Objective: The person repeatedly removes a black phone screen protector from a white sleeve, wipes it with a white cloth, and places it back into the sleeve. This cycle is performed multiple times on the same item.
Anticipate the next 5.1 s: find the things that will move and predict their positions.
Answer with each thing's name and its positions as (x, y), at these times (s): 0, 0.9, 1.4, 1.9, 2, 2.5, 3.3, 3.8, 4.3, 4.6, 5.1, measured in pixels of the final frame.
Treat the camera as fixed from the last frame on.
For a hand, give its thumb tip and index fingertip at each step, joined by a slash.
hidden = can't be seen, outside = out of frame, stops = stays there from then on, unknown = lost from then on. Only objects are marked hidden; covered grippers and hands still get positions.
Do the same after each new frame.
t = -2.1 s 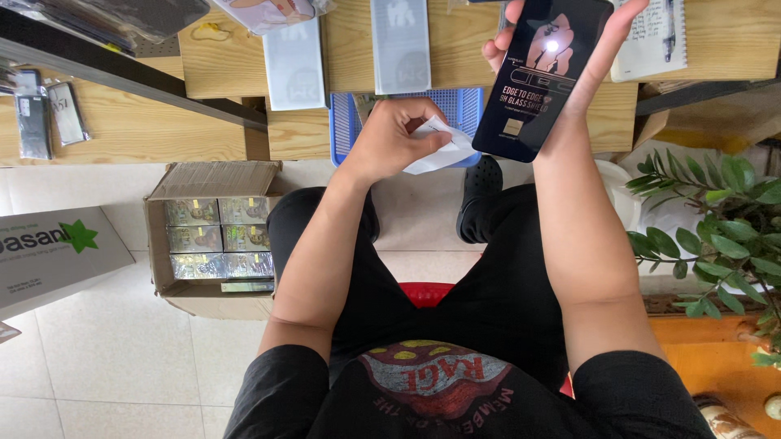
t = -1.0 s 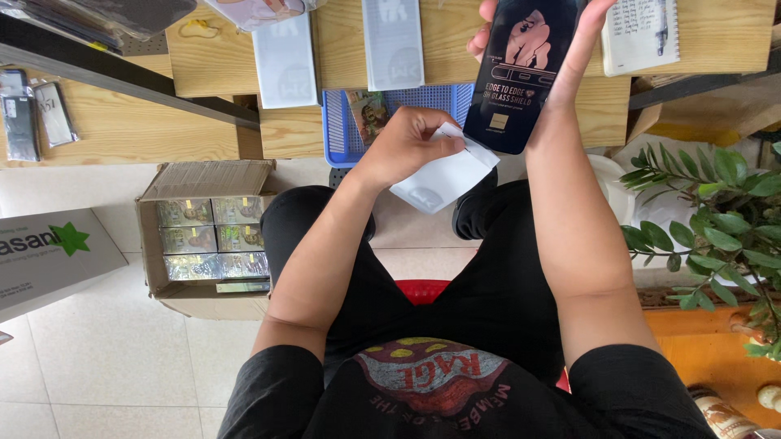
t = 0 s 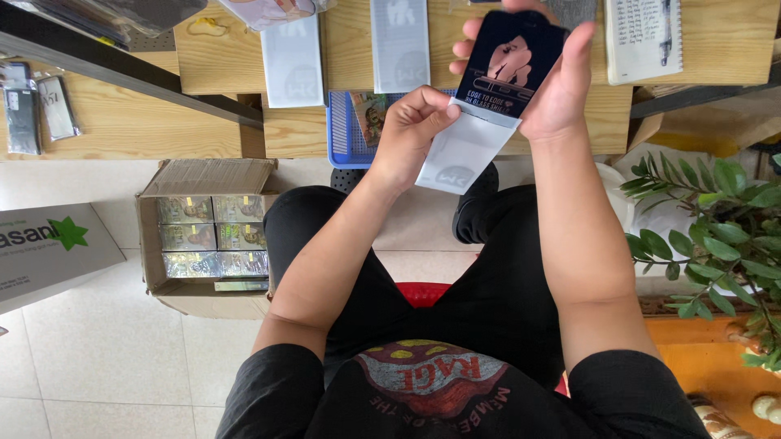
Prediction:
black screen protector: (504, 85) (430, 37) hidden hidden hidden hidden hidden hidden hidden hidden hidden
white translucent sleeve: (467, 149) (404, 92) (400, 91) (386, 82) (386, 84) (368, 65) (396, 73) (417, 85) (416, 84) (424, 59) (406, 65)
left hand: (456, 109)/(451, 113) (386, 71)/(378, 63) (373, 70)/(358, 51) (386, 62)/(362, 43) (386, 60)/(364, 42) (349, 56)/(378, 18) (380, 72)/(316, 9) (391, 79)/(361, 86) (384, 82)/(360, 92) (403, 72)/(340, 33) (384, 66)/(359, 65)
right hand: (588, 30)/(506, 9) (428, 106)/(420, 97) (413, 134)/(411, 126) (415, 124)/(421, 130) (415, 124)/(422, 132) (383, 155)/(382, 109) (460, 76)/(454, 69) (466, 67)/(481, 71) (464, 72)/(482, 85) (479, 52)/(493, 52) (502, 57)/(462, 40)

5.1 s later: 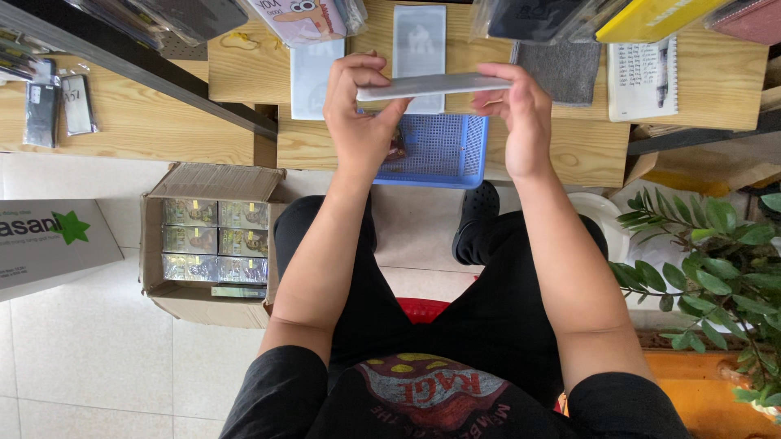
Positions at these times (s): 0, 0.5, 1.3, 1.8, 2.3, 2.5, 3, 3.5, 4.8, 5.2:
white translucent sleeve: (433, 85) (447, 103) (441, 98) (433, 81) (319, 74) (317, 73) (319, 66) (321, 74) stops
left hand: (408, 86)/(386, 84) (413, 96)/(394, 95) (407, 100)/(393, 95) (419, 102)/(416, 96) (292, 86)/(298, 71) (310, 80)/(280, 63) (344, 100)/(298, 63) (379, 62)/(432, 64) (372, 81)/(441, 76) (377, 82)/(444, 74)
right hand: (518, 86)/(479, 69) (478, 100)/(506, 101) (471, 92)/(496, 105) (435, 103)/(441, 129) (422, 131)/(421, 92) (422, 123)/(416, 89) (431, 109)/(422, 98) (408, 144)/(413, 139) (409, 143)/(418, 140) (409, 176)/(421, 150)

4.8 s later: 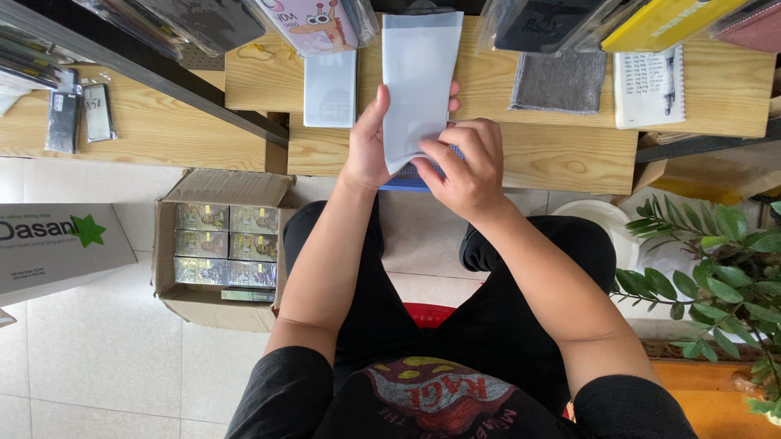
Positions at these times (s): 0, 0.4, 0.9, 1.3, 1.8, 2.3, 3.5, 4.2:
white translucent sleeve: (419, 89) hidden (502, 72) hidden (633, 124) (623, 161) (575, 166) (499, 143)
black screen protector: (422, 10) (427, 10) (434, 11) (491, 65) (528, 95) (545, 113) (518, 134) (464, 154)
left hand: (380, 86)/(446, 81) (385, 87)/(449, 79) (393, 88)/(454, 84) (427, 117)/(483, 126) (459, 196)/(498, 137) (468, 228)/(509, 156) (464, 138)/(507, 153) (440, 115)/(496, 126)
right hand: (415, 146)/(424, 143) (415, 177)/(427, 152) (430, 134)/(435, 134) (548, 90)/(524, 63) (547, 83)/(542, 84) (605, 61)/(550, 59) (598, 54)/(539, 65) (544, 133)/(492, 49)

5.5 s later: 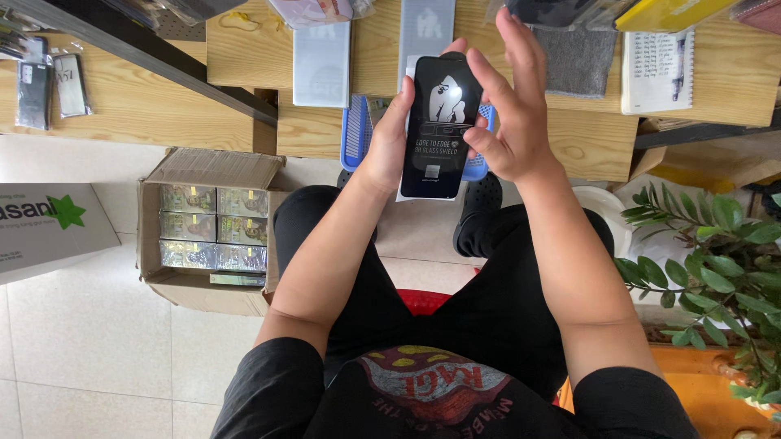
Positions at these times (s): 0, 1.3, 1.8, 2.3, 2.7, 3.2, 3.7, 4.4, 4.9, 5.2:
white translucent sleeve: (404, 152) (410, 67) (409, 63) (413, 55) (370, 31) (376, 174) (354, 21) (386, 39) (428, 61) (428, 63)
black screen protector: (439, 126) (433, 122) (428, 120) (417, 120) (396, 96) (390, 98) (389, 93) (406, 115) (428, 133) (431, 135)
left hand: (406, 76)/(461, 44) (399, 70)/(470, 84) (402, 70)/(454, 57) (392, 68)/(448, 49) (348, 45)/(406, 15) (336, 43)/(396, 12) (333, 40)/(389, 6) (360, 53)/(428, 33) (399, 69)/(467, 54) (411, 73)/(459, 45)
right hand: (472, 132)/(470, 55) (463, 126)/(469, 44) (434, 144)/(426, 63) (413, 168)/(409, 87) (386, 219)/(363, 152) (423, 189)/(397, 124) (391, 227)/(365, 173) (440, 185)/(409, 117) (470, 134)/(467, 56) (445, 150)/(439, 68)

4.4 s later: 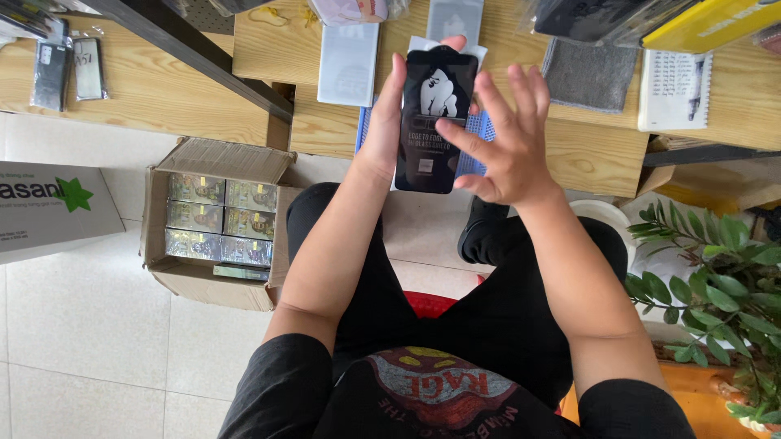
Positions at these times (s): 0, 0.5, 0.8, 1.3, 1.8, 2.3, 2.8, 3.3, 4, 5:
white translucent sleeve: (421, 45) (461, 69) (460, 71) (437, 53) (390, 180) (410, 175) (408, 179) (407, 182) (420, 168) (415, 159)
black screen protector: (434, 119) (455, 138) (458, 140) (435, 125) (412, 105) (402, 102) (418, 106) (413, 106) (403, 99) (400, 98)
left hand: (397, 57)/(461, 42) (434, 75)/(498, 65) (444, 79)/(491, 55) (413, 65)/(469, 45) (369, 45)/(447, 49) (354, 44)/(423, 39) (370, 50)/(443, 52) (363, 44)/(441, 43) (350, 45)/(418, 39) (350, 51)/(388, 31)
right hand: (463, 190)/(436, 122) (496, 142)/(498, 66) (470, 156)/(470, 76) (430, 205)/(410, 135) (423, 236)/(386, 182) (455, 232)/(432, 170) (413, 231)/(385, 176) (422, 214)/(408, 150) (418, 224)/(399, 171) (454, 200)/(441, 141)

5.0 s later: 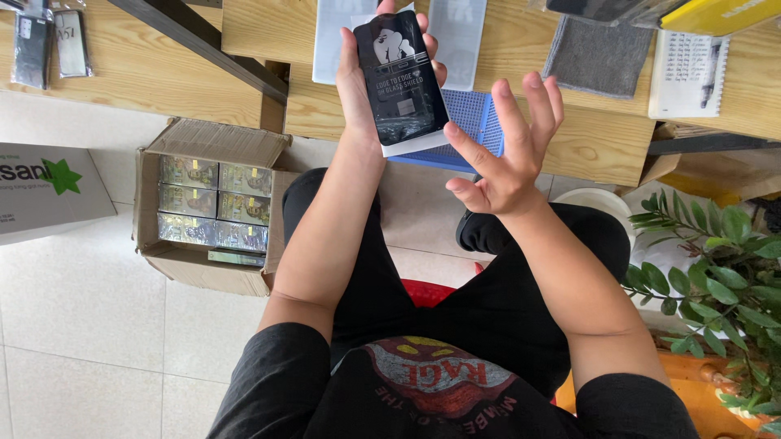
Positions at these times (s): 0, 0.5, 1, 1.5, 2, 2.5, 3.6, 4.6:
white translucent sleeve: (415, 145) (416, 146) (453, 120) (487, 130) (499, 50) (430, 24) (410, 127) (447, 123)
black screen protector: (400, 79) (401, 78) (422, 91) (453, 121) (453, 123) (443, 107) (417, 76) (462, 116)
left hand: (347, 26)/(389, 5) (346, 27)/outside (388, 27)/outside (427, 45)/(484, 33) (429, 44)/(485, 37) (409, 31)/(472, 14) (360, 20)/(398, 1) (456, 60)/(479, 41)
right hand: (457, 191)/(443, 127) (460, 189)/(441, 132) (501, 187)/(448, 145) (538, 128)/(498, 65) (521, 130)/(509, 48) (511, 137)/(481, 68) (504, 154)/(467, 127) (501, 138)/(461, 90)

